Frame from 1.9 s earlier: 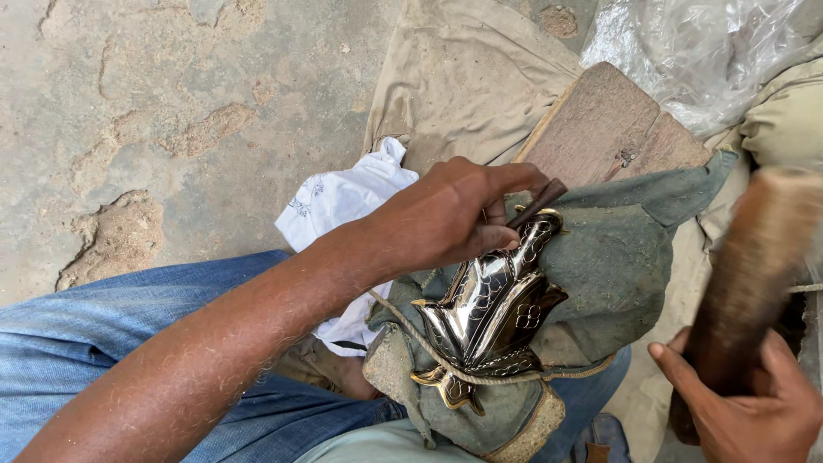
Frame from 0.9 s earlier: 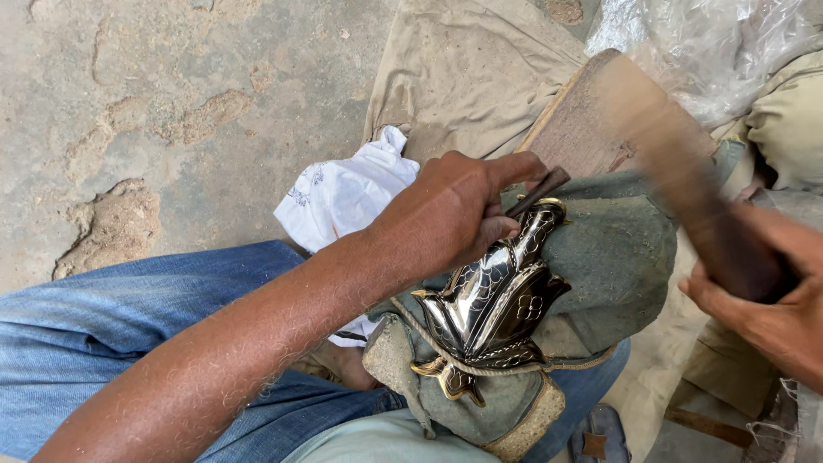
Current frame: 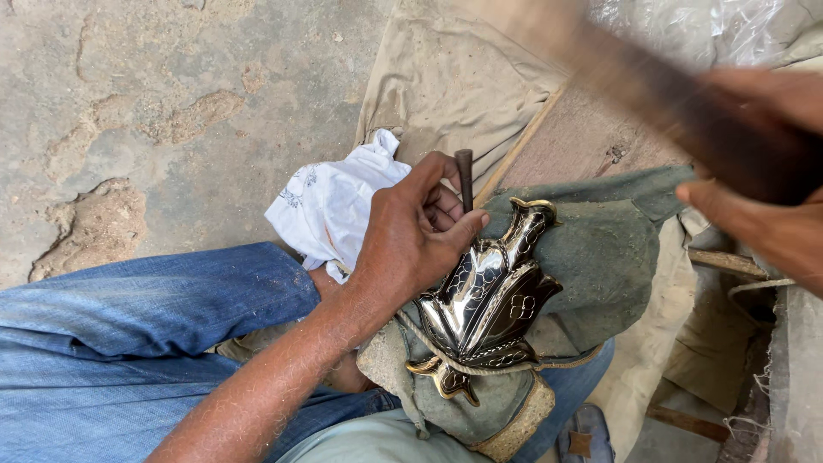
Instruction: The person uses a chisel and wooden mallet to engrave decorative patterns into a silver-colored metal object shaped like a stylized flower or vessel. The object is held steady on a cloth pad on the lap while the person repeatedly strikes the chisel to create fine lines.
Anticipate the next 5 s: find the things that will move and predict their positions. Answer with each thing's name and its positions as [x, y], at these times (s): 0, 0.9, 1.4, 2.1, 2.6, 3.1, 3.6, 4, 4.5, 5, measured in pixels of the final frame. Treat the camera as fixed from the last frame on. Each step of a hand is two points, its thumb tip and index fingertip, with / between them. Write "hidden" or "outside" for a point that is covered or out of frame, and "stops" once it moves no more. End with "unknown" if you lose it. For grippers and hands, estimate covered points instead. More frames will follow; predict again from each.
small dark metal chisel: [467, 189] [485, 184] [508, 187] [481, 189] [477, 190] [501, 195] [537, 236] [512, 185] [568, 233] [570, 279]
flat wooden mallet stick: [656, 96] [591, 128] [646, 135] [787, 370] [710, 70] [668, 140] [672, 296] [795, 379] [697, 360] [782, 429]
left hand: [483, 220]/[462, 192] [498, 221]/[480, 181] [508, 228]/[510, 176] [493, 220]/[487, 173] [490, 223]/[480, 172] [498, 233]/[498, 180] [514, 262]/[553, 217] [506, 227]/[523, 185] [534, 264]/[590, 218] [542, 288]/[614, 267]
right hand: [696, 192]/[699, 119] [673, 185]/[630, 114] [669, 238]/[695, 199] [781, 328]/[784, 313] [685, 166]/[687, 88] [675, 229]/[681, 155] [683, 345]/[717, 309] [664, 355]/[739, 332] [593, 430]/[626, 371] [655, 420]/[682, 410]

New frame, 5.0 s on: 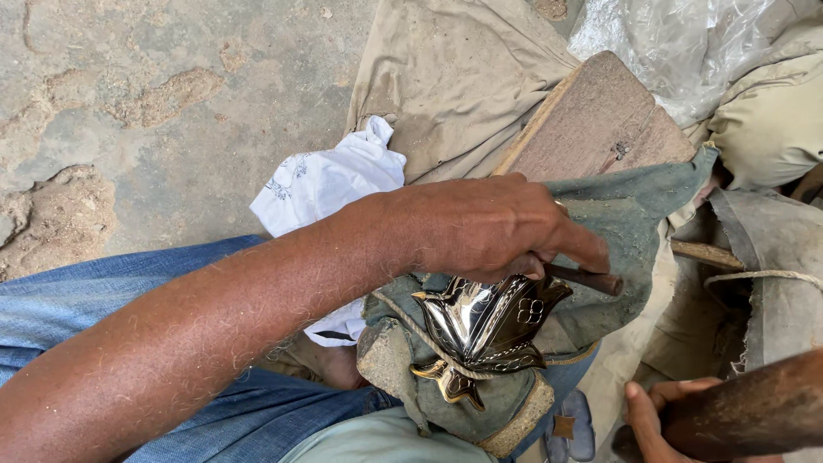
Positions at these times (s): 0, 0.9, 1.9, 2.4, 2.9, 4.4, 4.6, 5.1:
small dark metal chisel: [576, 277] [562, 204] [486, 193] [514, 189] [546, 206] [580, 280] [583, 257] [509, 203]
flat wooden mallet stick: [746, 412] [807, 287] [687, 76] [649, 141] [724, 202] [781, 387] [764, 398] [798, 364]
left hand: [547, 285]/[620, 266] [541, 240]/[567, 189] [507, 221]/[485, 194] [524, 226]/[516, 177] [537, 247]/[552, 187] [561, 294]/[634, 264] [548, 276]/[604, 241] [522, 236]/[505, 198]
right hand: [632, 406]/[656, 397] [697, 304]/[728, 306] [724, 136]/[718, 58] [718, 203]/[675, 133] [729, 294]/[768, 246] [648, 409]/[678, 391] [657, 401]/[683, 387] [760, 343]/[791, 301]

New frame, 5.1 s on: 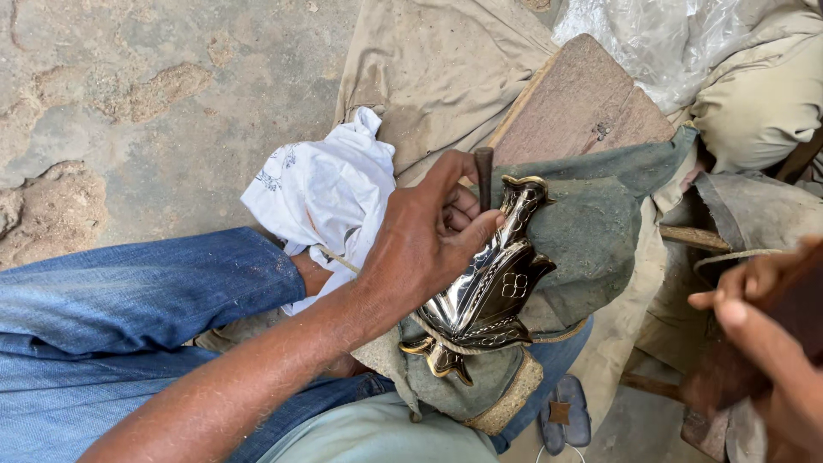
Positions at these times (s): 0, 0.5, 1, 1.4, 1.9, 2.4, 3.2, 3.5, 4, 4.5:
small dark metal chisel: [485, 189] [501, 192] [552, 225] [566, 267] [516, 176] [528, 181] [501, 169] [489, 163] [473, 162] [471, 171]
flat wooden mallet stick: [769, 332] [662, 175] [695, 257] [647, 314] [638, 319] [761, 251] [728, 69] [636, 108] [791, 54] [641, 46]
left hand: [499, 221]/[481, 184] [506, 228]/[499, 175] [540, 253]/[578, 196] [548, 272]/[609, 251] [507, 212]/[526, 158] [511, 213]/[548, 158] [500, 204]/[502, 162] [495, 207]/[484, 164] [484, 192]/[468, 158] [489, 200]/[464, 176]
right hand: [734, 314]/[760, 272] [715, 192]/[728, 163] [678, 334]/[698, 314] [644, 349]/[656, 333] [608, 331]/[621, 325] [690, 309]/[719, 286] [701, 200]/[717, 132] [675, 173]/[656, 111] [703, 119]/[735, 75] [676, 137]/[665, 46]

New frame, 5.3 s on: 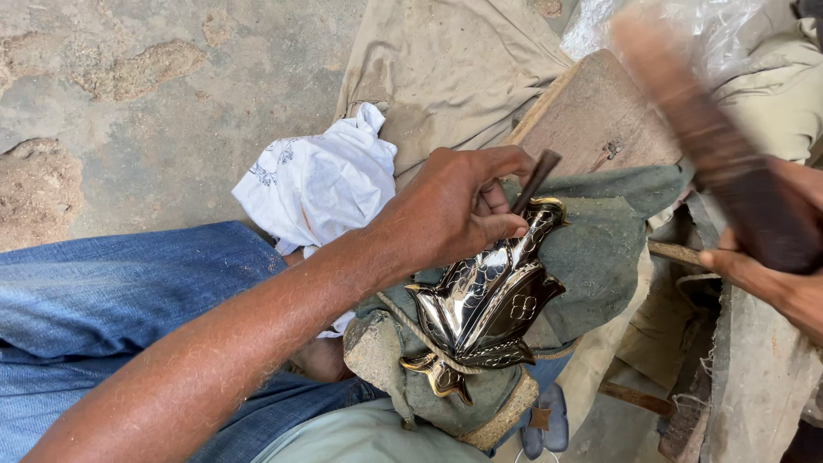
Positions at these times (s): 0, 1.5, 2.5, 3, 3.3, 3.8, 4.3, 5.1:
small dark metal chisel: [529, 189] [563, 273] [562, 221] [575, 257] [571, 262] [434, 213] [465, 371] [441, 376]
flat wooden mallet stick: [718, 148] [775, 389] [699, 300] [708, 343] [718, 371] [578, 368] [541, 365] [550, 383]
left hand: [525, 226]/[537, 175] [534, 283]/[599, 269] [547, 253]/[599, 203] [542, 274]/[617, 245] [536, 274]/[609, 252] [438, 256]/[426, 240] [478, 406]/[471, 390] [455, 411]/[449, 393]
right hand: [703, 269]/[707, 201] [648, 413]/[687, 398] [704, 370]/[728, 369] [639, 400]/[667, 379] [616, 411]/[644, 388] [544, 368]/[560, 356] [525, 351]/[527, 346] [563, 365]/[537, 361]

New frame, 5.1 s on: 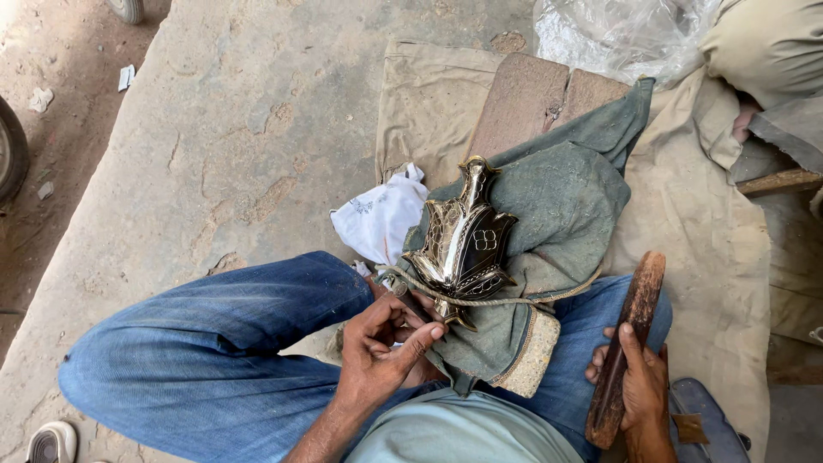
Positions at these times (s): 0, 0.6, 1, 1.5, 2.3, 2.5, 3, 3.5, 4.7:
small dark metal chisel: [414, 305] [404, 281] [402, 217] [396, 199] [475, 197] [468, 198] [471, 203] [463, 197] [440, 184]
flat wooden mallet stick: [625, 350] [620, 343] [608, 337] [605, 335] [709, 331] [663, 272] [621, 271] [644, 241] [625, 223]
left hand: [434, 332]/[428, 321] [423, 305]/[415, 288] [414, 240]/[411, 218] [410, 221]/[406, 204] [459, 216]/[497, 181] [453, 215]/[492, 182] [449, 217]/[487, 193] [447, 211]/[481, 181] [435, 199]/[452, 166]
right hand: [625, 324]/[605, 333] [619, 318]/[602, 328] [607, 312]/[588, 324] [606, 307]/[587, 322] [613, 353]/[632, 344] [606, 322]/[628, 300] [599, 305]/[618, 285] [583, 273]/[607, 262] [634, 268]/[645, 253]

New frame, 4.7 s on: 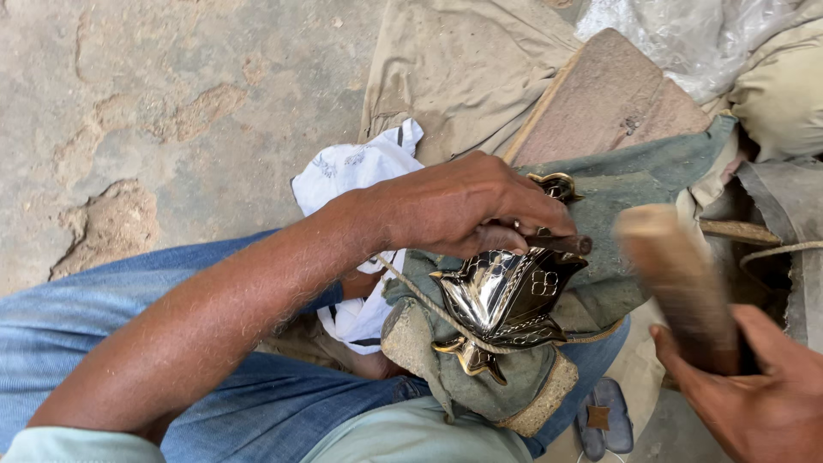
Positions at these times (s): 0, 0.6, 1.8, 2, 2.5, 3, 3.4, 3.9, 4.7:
small dark metal chisel: [556, 243] [552, 231] [518, 213] [522, 202] [463, 195] [456, 189] [465, 185] [486, 183] [508, 182]
flat wooden mallet stick: [682, 293] [725, 259] [665, 239] [770, 207] [795, 281] [647, 26] [561, 69] [675, 68] [673, 153]
left hand: [538, 257]/[587, 231] [527, 254]/[571, 215] [507, 236]/[538, 196] [502, 233]/[531, 182] [484, 221]/[469, 201] [482, 212]/[456, 193] [487, 212]/[468, 178] [500, 218]/[485, 171] [510, 222]/[509, 171]
right hand: [682, 347]/[692, 330] [649, 329]/[668, 306] [694, 295]/[716, 298] [702, 297]/[722, 287] [731, 237]/[737, 216] [701, 102]/[693, 46] [674, 92]/[624, 19] [724, 117]/[681, 75] [743, 165]/[722, 118]

